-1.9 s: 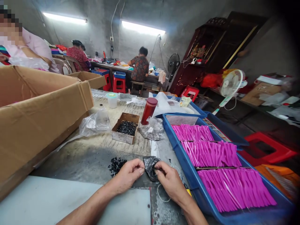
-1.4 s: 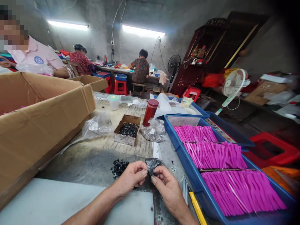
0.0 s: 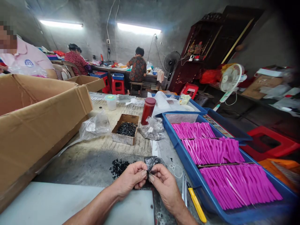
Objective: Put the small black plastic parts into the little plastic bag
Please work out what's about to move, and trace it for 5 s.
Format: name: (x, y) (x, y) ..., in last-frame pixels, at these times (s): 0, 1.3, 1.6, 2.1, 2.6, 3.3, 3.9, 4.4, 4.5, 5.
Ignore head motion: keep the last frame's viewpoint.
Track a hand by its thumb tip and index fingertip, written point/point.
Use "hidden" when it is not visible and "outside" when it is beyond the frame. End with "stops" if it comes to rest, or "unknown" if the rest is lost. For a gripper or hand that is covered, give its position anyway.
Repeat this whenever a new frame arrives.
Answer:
small black plastic part: (148, 173) (149, 174) (149, 174) (146, 169) (125, 125) hidden hidden hidden hidden hidden
left hand: (148, 172)/(145, 174) (151, 175)/(147, 178) (151, 176)/(147, 179) (147, 170)/(143, 173) (124, 126)/(126, 128) (122, 161)/(123, 165) (123, 157)/(123, 161) (134, 164)/(140, 167) (136, 165)/(142, 168) (137, 167)/(140, 167)
right hand: (150, 175)/(152, 174) (150, 176)/(153, 173) (149, 177)/(152, 174) (153, 176)/(153, 170) (163, 182)/(161, 176) (161, 183)/(160, 178) (165, 174)/(162, 175) (159, 172)/(155, 176) stops

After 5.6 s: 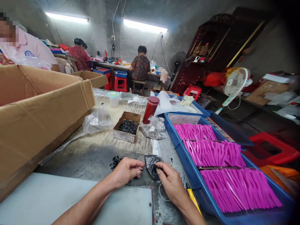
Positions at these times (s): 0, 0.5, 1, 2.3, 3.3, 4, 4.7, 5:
small black plastic part: (143, 167) (146, 171) (147, 173) (148, 175) (147, 177) (146, 176) (129, 137) (126, 121)
left hand: (142, 172)/(146, 170) (147, 173)/(143, 175) (149, 173)/(146, 175) (149, 176)/(146, 179) (148, 178)/(146, 184) (146, 177)/(147, 182) (129, 139)/(130, 141) (125, 122)/(127, 121)
right hand: (159, 170)/(154, 167) (152, 175)/(150, 172) (149, 177)/(147, 174) (150, 179)/(148, 176) (148, 180)/(146, 176) (149, 179)/(146, 174) (161, 169)/(157, 170) (157, 170)/(152, 167)

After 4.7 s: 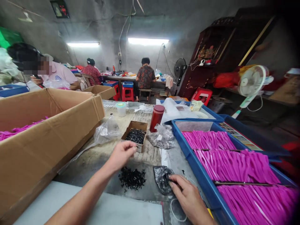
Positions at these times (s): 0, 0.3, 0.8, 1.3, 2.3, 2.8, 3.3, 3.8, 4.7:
small black plastic part: (136, 147) (133, 130) hidden hidden hidden hidden hidden hidden hidden
small black plastic part: hidden hidden hidden hidden (150, 175) (151, 173) (157, 181) (160, 182) (161, 182)
left hand: (137, 149)/(138, 151) (132, 132)/(135, 131) (134, 172)/(136, 172) (135, 169)/(136, 171) (151, 175)/(152, 176) (150, 176)/(156, 173) (158, 186)/(161, 181) (159, 187)/(162, 181) (157, 187)/(163, 181)
right hand: (172, 182)/(168, 183) (168, 182)/(163, 180) (167, 182)/(164, 185) (167, 181)/(164, 184) (170, 182)/(167, 185) (170, 184)/(170, 191) (170, 186)/(170, 194) (166, 187)/(165, 194) (166, 180)/(166, 182)

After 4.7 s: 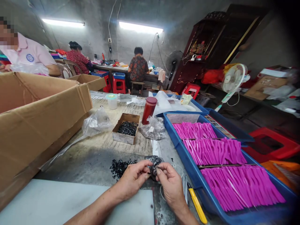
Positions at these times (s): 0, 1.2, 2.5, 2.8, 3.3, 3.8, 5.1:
right hand: (156, 169)/(156, 170) (155, 176)/(152, 174) (154, 179)/(154, 181) stops

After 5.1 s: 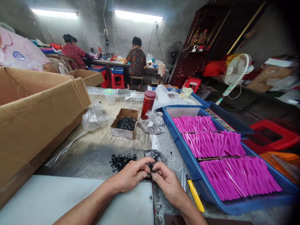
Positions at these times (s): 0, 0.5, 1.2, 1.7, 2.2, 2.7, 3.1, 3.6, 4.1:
left hand: (148, 174)/(155, 165) (147, 174)/(155, 165) (151, 171)/(151, 171) (151, 170)/(151, 167) (151, 170)/(152, 166) (150, 171)/(153, 163) stops
right hand: (153, 175)/(153, 175) (153, 175)/(153, 176) (153, 171)/(152, 169) (153, 171)/(152, 169) (153, 171)/(152, 169) (152, 172)/(152, 171) stops

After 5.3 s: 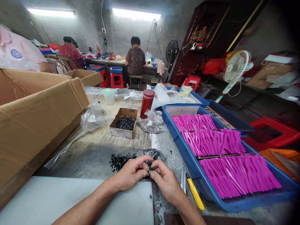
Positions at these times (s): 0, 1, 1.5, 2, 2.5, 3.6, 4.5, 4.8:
small black plastic part: (150, 167) (149, 166) (147, 163) (126, 128) hidden hidden hidden hidden
left hand: (148, 172)/(153, 163) (149, 172)/(152, 159) (148, 171)/(149, 156) (127, 135)/(127, 125) (120, 130)/(125, 125) (124, 157)/(127, 159) (125, 154)/(128, 156) (126, 151)/(125, 151)
right hand: (151, 173)/(151, 172) (151, 172)/(149, 168) (156, 169)/(154, 165) (161, 163)/(155, 166) (157, 162)/(152, 164) (154, 161)/(152, 164) stops

